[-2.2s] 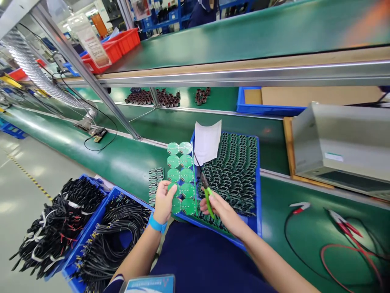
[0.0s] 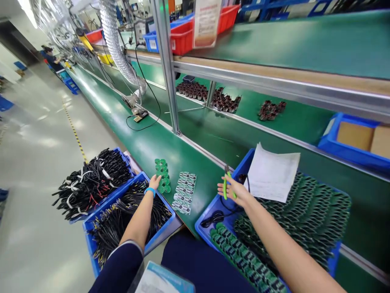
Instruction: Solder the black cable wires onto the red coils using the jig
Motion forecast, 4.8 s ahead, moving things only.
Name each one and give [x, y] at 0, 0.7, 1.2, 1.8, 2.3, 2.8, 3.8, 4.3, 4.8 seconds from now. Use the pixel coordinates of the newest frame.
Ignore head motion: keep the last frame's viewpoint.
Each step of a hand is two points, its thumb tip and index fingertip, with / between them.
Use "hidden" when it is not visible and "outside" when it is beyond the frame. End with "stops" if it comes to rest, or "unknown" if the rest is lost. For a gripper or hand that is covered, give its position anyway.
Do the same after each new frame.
green-handled pliers: [227, 182] [224, 213] [220, 207] [219, 209] [209, 208] [220, 184] [214, 206] [211, 209] [213, 185]
green circuit board panel: [184, 193] [186, 191] [202, 190] [197, 192] [195, 199] [162, 175] stops
green circuit board panel: hidden hidden hidden hidden [183, 186] [183, 186] [193, 189] [191, 196] [216, 220]
thin green board edge strip: hidden hidden [213, 194] [210, 195] [205, 216] [216, 142] hidden hidden hidden
thin green board edge strip: hidden hidden hidden hidden hidden hidden [205, 192] [202, 200] [209, 172]
left hand: [161, 172]/[160, 171] [186, 185]/[184, 184] [200, 190]/[193, 178] [196, 192]/[189, 178] [194, 193]/[196, 187] [160, 171]/[159, 170] [198, 192]/[197, 189] [194, 194]/[194, 197] unknown
right hand: [224, 177]/[220, 180] [220, 208]/[217, 206] [223, 206]/[211, 205] [222, 211]/[210, 208] [214, 212]/[200, 214] [220, 175]/[214, 181] [213, 205]/[206, 205] [214, 207]/[205, 212] [216, 179]/[205, 184]

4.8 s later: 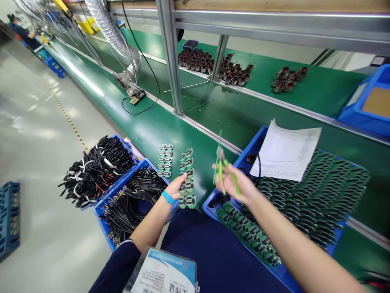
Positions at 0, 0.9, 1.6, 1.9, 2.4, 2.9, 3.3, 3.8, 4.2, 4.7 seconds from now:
green-handled pliers: [223, 168] outside outside [332, 267] [259, 207] [246, 199] [243, 201] [233, 194] [243, 153] [223, 177]
green circuit board panel: [228, 203] [268, 235] hidden hidden hidden hidden hidden hidden hidden hidden
stack of green circuit board panels: [249, 233] hidden [317, 275] [301, 225] [258, 192] [231, 179] [225, 178] [217, 182] [200, 171] [203, 168]
right hand: [227, 162]/[214, 168] outside/[344, 278] outside [348, 281]/[309, 252] [269, 218]/[243, 201] [248, 206]/[236, 193] [245, 209]/[234, 195] [238, 202]/[225, 208] [244, 142]/[231, 150] [226, 181]/[217, 178]

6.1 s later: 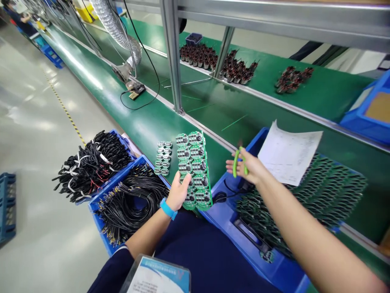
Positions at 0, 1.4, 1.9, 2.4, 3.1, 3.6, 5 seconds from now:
green-handled pliers: [239, 160] [237, 191] [226, 191] [228, 192] [221, 196] [235, 143] [247, 201]
stack of green circuit board panels: [194, 171] [206, 175] [201, 181] [200, 180] [203, 188] [185, 184] [167, 144]
left hand: [189, 172]/[188, 168] [192, 174]/[197, 171] [195, 181]/[196, 182] [187, 178]/[187, 170] [196, 183]/[205, 187] [188, 188]/[184, 189] [165, 142]/[163, 141]
right hand: [240, 146]/[230, 154] [240, 197]/[229, 199] [228, 197]/[229, 207] [229, 199]/[225, 204] [226, 194]/[214, 199] [245, 138]/[227, 145] [247, 194]/[238, 197]

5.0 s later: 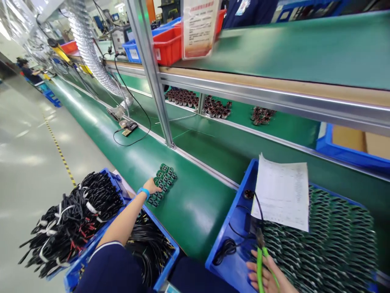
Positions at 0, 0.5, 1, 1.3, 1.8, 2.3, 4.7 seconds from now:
green-handled pliers: [263, 259] outside outside outside outside outside outside
stack of green circuit board panels: [162, 184] [167, 145] stops
small round circuit board: outside outside outside outside outside outside [151, 146]
left hand: [160, 182]/[158, 180] [167, 140]/[166, 137] [165, 142]/[162, 136] [217, 197]/[216, 192] outside outside [189, 164]/[184, 162]

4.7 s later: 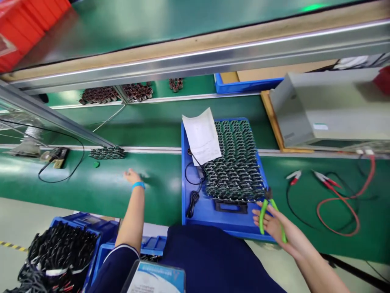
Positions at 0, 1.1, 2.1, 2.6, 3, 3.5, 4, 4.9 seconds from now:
green-handled pliers: [269, 212] [315, 231] [252, 196] [219, 212] [217, 232] [210, 239] [210, 234] [181, 207]
stack of green circuit board panels: [235, 194] [249, 194] [244, 226] [205, 225] [186, 229] [178, 233] [173, 235] [167, 235]
left hand: [131, 164]/[128, 164] [237, 197]/[234, 188] [231, 219]/[245, 218] [184, 211]/[203, 205] [169, 222]/[179, 213] [160, 233]/[172, 217] [165, 239]/[162, 218] [154, 223]/[160, 215]
right hand: [263, 206]/[257, 203] [306, 227]/[297, 221] [257, 222]/[231, 198] [218, 237]/[210, 207] [218, 245]/[207, 227] [212, 257]/[202, 233] [213, 251]/[204, 231] [178, 204]/[176, 208]

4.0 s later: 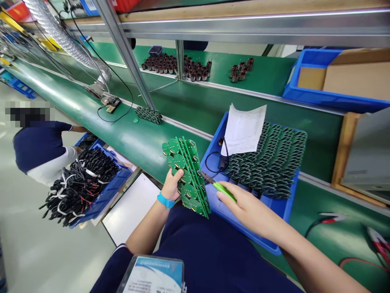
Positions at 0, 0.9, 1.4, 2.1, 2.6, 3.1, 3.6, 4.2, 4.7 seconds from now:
green-handled pliers: [218, 186] [201, 162] [198, 183] [203, 194] [206, 182] [210, 190] [209, 195] [200, 169] [200, 181]
stack of green circuit board panels: [186, 176] [177, 181] [171, 174] [172, 182] [172, 172] [171, 168] stops
left hand: [182, 170]/[181, 164] [170, 169]/[177, 166] [157, 165]/[171, 167] [170, 166]/[176, 164] [156, 161]/[170, 163] [157, 157]/[170, 159] [159, 160]/[173, 160] [161, 162]/[175, 164] [164, 160]/[168, 157]
right hand: [217, 193]/[212, 186] [201, 156]/[196, 163] [197, 190]/[194, 183] [203, 188]/[200, 197] [205, 185]/[201, 181] [210, 195]/[205, 192] [209, 202]/[208, 208] [199, 170]/[197, 170] [200, 186]/[196, 182]

